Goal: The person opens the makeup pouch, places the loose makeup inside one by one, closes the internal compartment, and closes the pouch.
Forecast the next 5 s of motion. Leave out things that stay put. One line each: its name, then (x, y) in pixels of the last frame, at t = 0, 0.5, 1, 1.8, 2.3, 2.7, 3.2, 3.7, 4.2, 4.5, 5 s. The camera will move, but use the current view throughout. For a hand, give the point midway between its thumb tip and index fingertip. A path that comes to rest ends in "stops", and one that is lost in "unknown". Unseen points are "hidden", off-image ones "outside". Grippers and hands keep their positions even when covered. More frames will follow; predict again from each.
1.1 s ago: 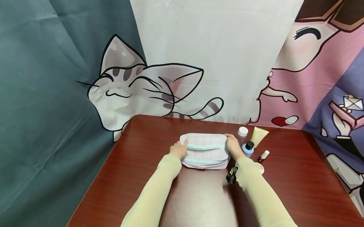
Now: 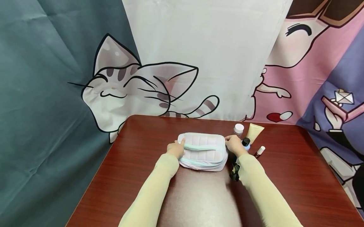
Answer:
left hand: (185, 146) (184, 146) (184, 145) (184, 144) (184, 143) (184, 143) (184, 143) (185, 147) (194, 163) (196, 161) (194, 158)
right hand: (224, 142) (228, 145) (231, 155) (221, 166) (211, 166) (202, 166) (194, 164) (211, 156) stops

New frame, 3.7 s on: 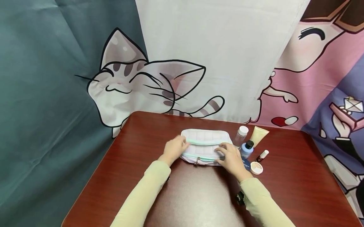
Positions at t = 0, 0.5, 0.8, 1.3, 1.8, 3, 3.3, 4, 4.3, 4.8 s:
white makeup pouch with mint lining: (206, 146) (205, 147) (206, 147) (206, 147) (207, 147) (206, 147) (207, 149) (207, 155) stops
left hand: (189, 146) (197, 163) (199, 161) (197, 158) (184, 155) (177, 150) (178, 144) (183, 138) (183, 139) (186, 135)
right hand: (215, 157) (216, 157) (216, 157) (217, 155) (218, 154) (214, 151) (216, 149) (222, 142) (222, 138) (219, 131)

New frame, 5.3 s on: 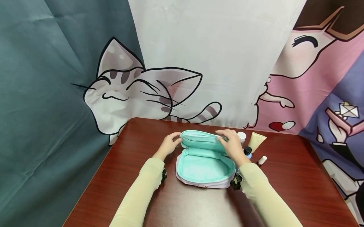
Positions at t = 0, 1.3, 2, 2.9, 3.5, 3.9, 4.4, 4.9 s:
small dark bottle with white cap: (261, 161) (261, 161) (261, 163) (260, 149) (244, 140) (231, 139) (217, 140) (209, 139)
right hand: (216, 135) (260, 152) (262, 159) (262, 144) (245, 134) (231, 135) (217, 137) (209, 137)

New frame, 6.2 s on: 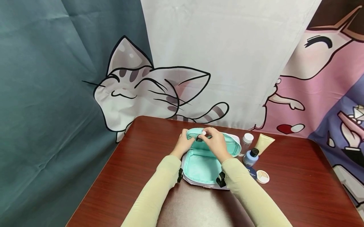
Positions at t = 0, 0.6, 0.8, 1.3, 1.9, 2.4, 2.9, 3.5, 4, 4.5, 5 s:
small dark bottle with white cap: (201, 136) (201, 137) (201, 137) (198, 139) (196, 142) stops
right hand: (200, 135) (200, 138) (201, 138) (200, 138) (196, 140) (196, 141) (197, 143) (199, 143) (219, 139) (243, 158) (247, 172)

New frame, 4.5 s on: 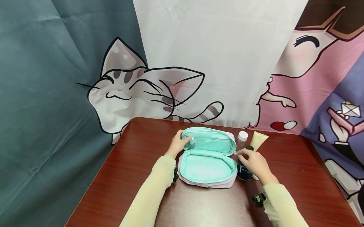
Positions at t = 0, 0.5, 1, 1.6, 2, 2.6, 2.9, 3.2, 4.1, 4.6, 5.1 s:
round navy compact marked F: (244, 171) (245, 171) (244, 170) (246, 165) (244, 156) (235, 148) (224, 141) (214, 136) (202, 140) stops
right hand: (239, 156) (242, 169) (241, 171) (244, 165) (241, 154) (235, 144) (227, 139) (218, 136) (205, 141) stops

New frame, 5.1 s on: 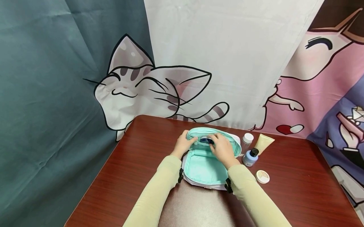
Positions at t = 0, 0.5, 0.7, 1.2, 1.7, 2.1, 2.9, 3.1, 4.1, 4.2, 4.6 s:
small round white and beige makeup jar: (262, 177) (262, 177) (262, 177) (262, 177) (262, 177) (262, 177) (262, 177) (262, 177) (262, 176) (264, 173) (274, 162)
right hand: (208, 141) (207, 144) (207, 144) (206, 144) (206, 145) (207, 147) (269, 146) (272, 162) (260, 175) (262, 173) (270, 158)

